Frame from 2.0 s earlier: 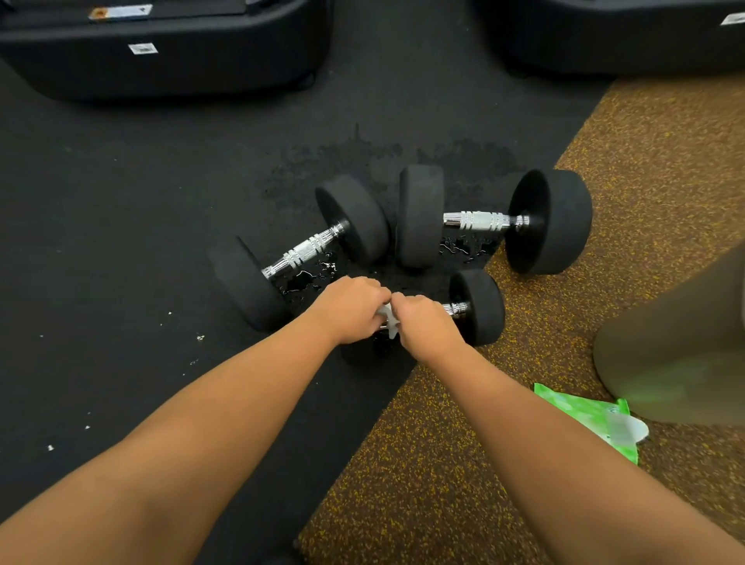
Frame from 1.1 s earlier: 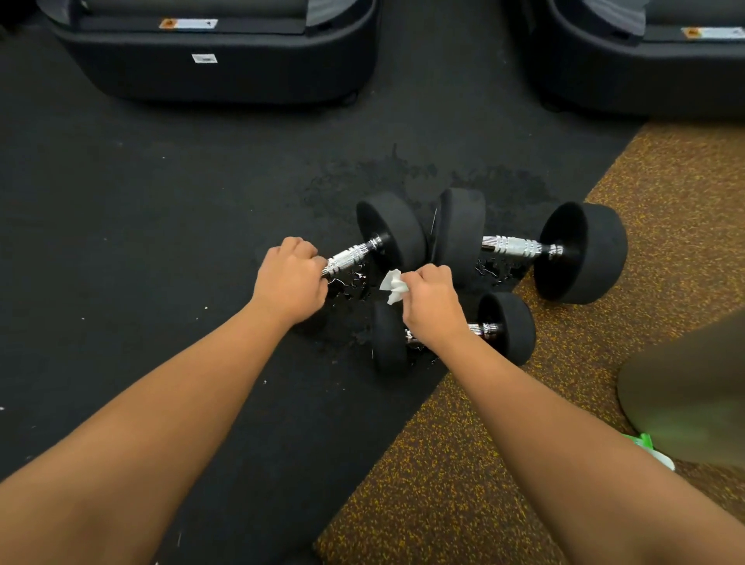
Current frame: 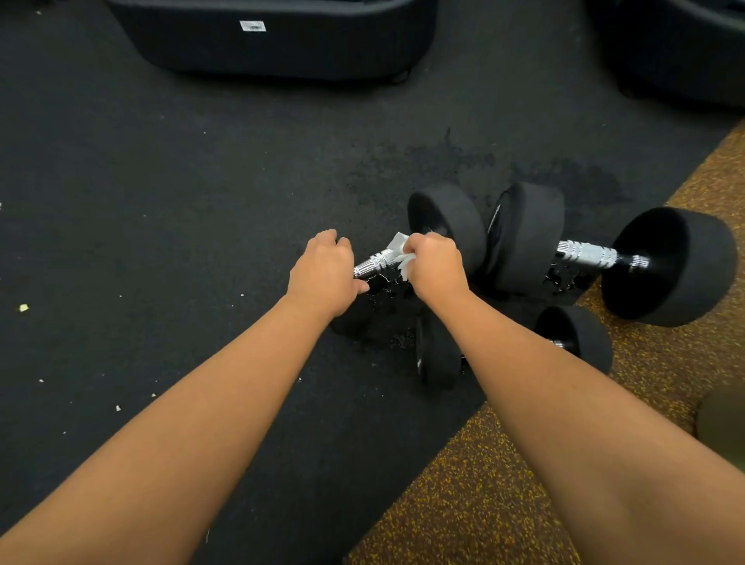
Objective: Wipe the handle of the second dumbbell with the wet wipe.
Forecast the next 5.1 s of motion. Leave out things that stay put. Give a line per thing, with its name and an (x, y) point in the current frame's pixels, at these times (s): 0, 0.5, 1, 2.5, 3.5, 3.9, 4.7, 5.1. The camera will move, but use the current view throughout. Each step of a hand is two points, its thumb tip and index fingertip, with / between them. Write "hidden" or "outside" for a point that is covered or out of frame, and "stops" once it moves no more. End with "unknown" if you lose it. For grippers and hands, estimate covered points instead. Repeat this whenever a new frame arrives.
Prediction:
white wet wipe: (400, 254) (389, 255) (371, 253) (361, 250) (367, 247) (365, 247) (369, 255) (376, 251)
right hand: (419, 262)/(409, 248) (397, 272)/(388, 261) (382, 286)/(374, 287) (365, 280)/(359, 269) (381, 291)/(362, 268) (374, 284)/(364, 278) (381, 274)/(376, 275) (387, 268)/(382, 268)

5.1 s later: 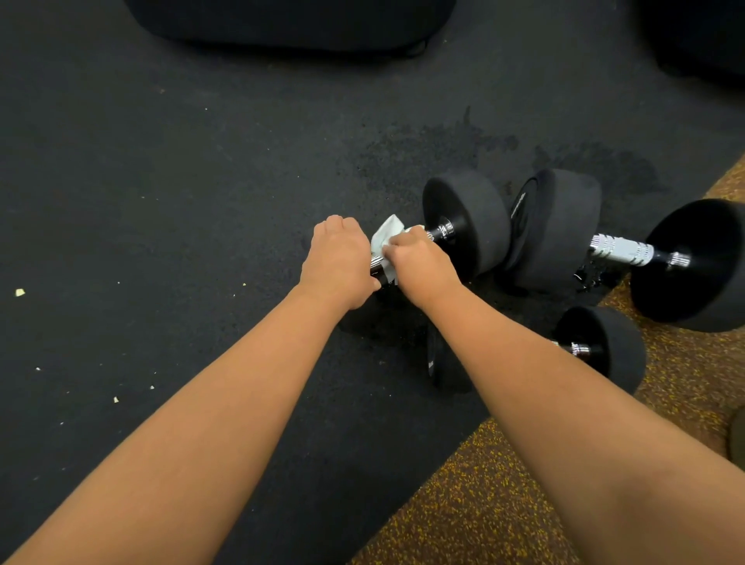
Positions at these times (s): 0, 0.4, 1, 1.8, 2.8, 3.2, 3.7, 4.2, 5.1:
white wet wipe: (388, 242) (385, 242) (386, 241) (410, 231) (394, 251) (390, 252) (393, 254) (387, 257) (381, 267)
right hand: (399, 261)/(393, 261) (396, 263)/(393, 260) (399, 263)/(394, 263) (435, 262)/(426, 251) (407, 264)/(398, 239) (404, 260)/(396, 240) (412, 254)/(407, 233) (402, 255)/(396, 235) (392, 265)/(386, 243)

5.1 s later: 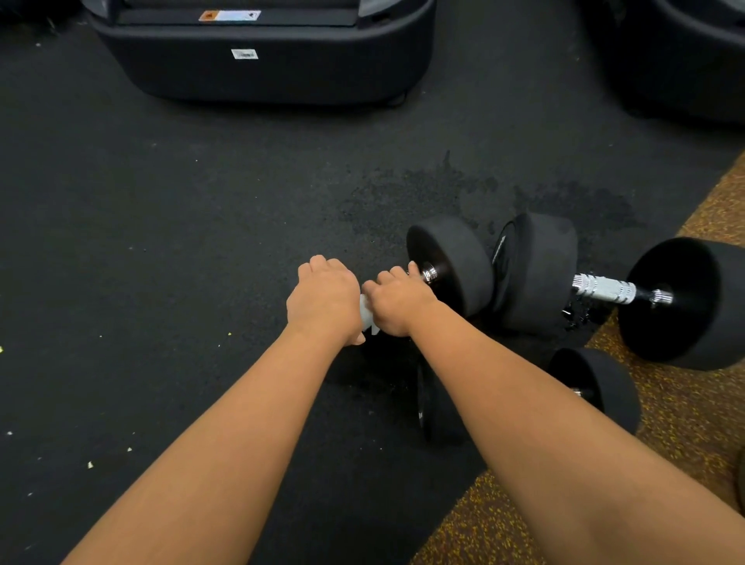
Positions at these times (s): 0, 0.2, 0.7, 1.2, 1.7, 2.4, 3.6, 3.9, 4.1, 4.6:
white wet wipe: (367, 313) (365, 328) (384, 292) (383, 278) (395, 278) (425, 278) (422, 273) (405, 301) stops
left hand: (364, 334)/(328, 272) (363, 332)/(330, 273) (368, 312)/(339, 279) (402, 318)/(400, 277) (389, 308)/(392, 292) (415, 286)/(409, 273) (414, 293)/(408, 274) (419, 278)/(409, 289) (422, 272)/(417, 279) (426, 284)/(419, 283)
right hand: (377, 312)/(371, 289) (366, 321)/(349, 296) (410, 311)/(399, 294) (403, 293)/(398, 270) (450, 268)/(440, 234) stops

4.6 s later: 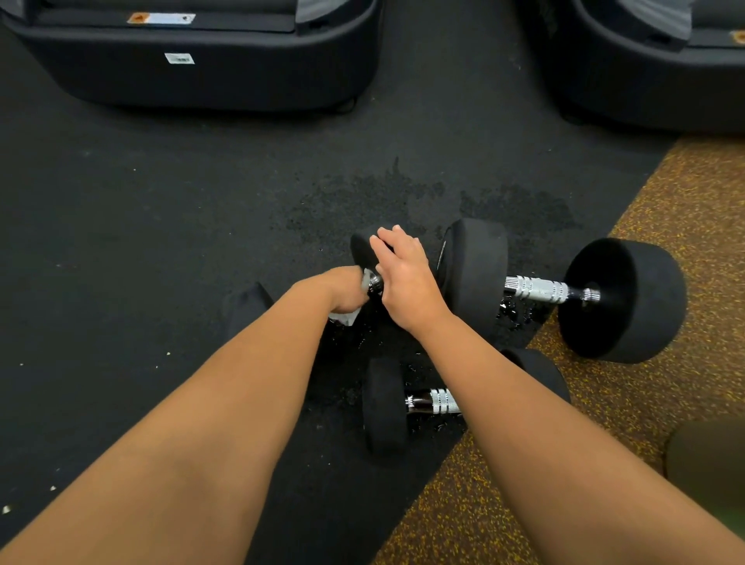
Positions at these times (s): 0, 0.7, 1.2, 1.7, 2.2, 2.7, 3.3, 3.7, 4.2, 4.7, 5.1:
white wet wipe: (352, 309) (361, 282) (360, 284) (370, 287) (347, 299) (336, 313) (323, 331) (327, 325) (346, 314) (345, 312) (362, 301)
left hand: (369, 292)/(364, 291) (350, 301)/(343, 285) (369, 320)/(369, 292) (359, 305)/(359, 288) (320, 319)/(325, 299) (310, 315)/(318, 295) (315, 318)/(314, 294) (332, 320)/(323, 294) (355, 306)/(343, 286) (354, 307)/(346, 279) (370, 295)/(356, 280)

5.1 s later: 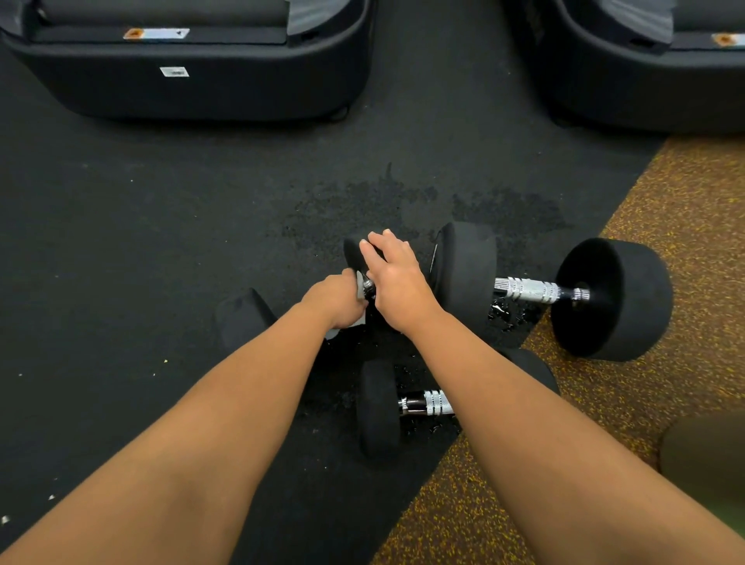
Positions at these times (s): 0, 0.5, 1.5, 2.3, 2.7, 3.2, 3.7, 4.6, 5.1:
white wet wipe: (356, 305) (349, 294) hidden hidden (364, 288) (363, 290) (361, 282) (296, 302) (358, 319)
left hand: (363, 299)/(350, 284) (340, 320)/(336, 294) (326, 324)/(325, 301) (363, 302)/(356, 284) (362, 297)/(360, 279) (352, 325)/(362, 300) (353, 300)/(351, 291) (311, 323)/(316, 318) (334, 299)/(338, 296)

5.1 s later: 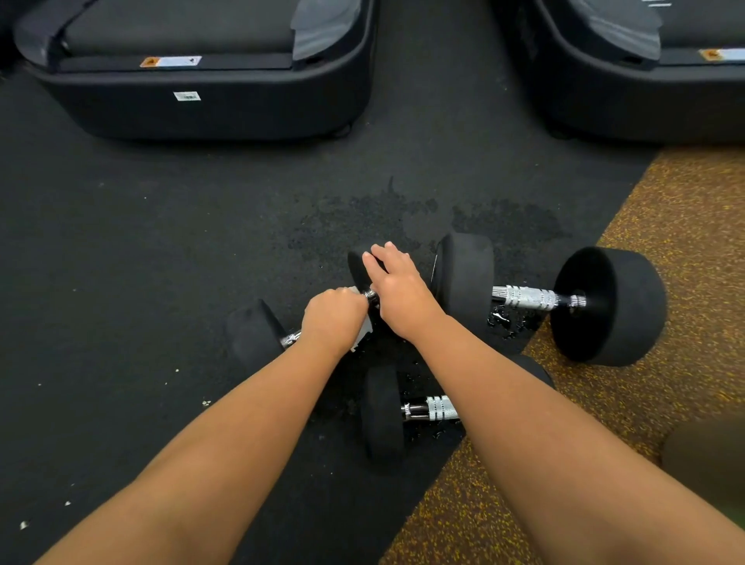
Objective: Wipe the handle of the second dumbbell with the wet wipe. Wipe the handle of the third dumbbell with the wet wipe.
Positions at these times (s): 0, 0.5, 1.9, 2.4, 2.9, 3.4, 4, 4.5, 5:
white wet wipe: (362, 327) (364, 317) (361, 296) (367, 306) (378, 293) (482, 272) (553, 259) (547, 278) (536, 295)
left hand: (339, 309)/(342, 305) (354, 312)/(346, 308) (353, 309)/(355, 301) (355, 325)/(367, 307) (365, 283)/(380, 283) (466, 270)/(475, 269) (535, 257)/(556, 249) (531, 258)/(532, 236) (488, 264)/(491, 253)
right hand: (385, 294)/(374, 258) (387, 293)/(376, 257) (388, 292)/(373, 251) (396, 307)/(376, 256) (424, 306)/(407, 269) (480, 284)/(474, 256) (565, 258)/(558, 248) (577, 265)/(566, 251) (556, 294)/(553, 284)

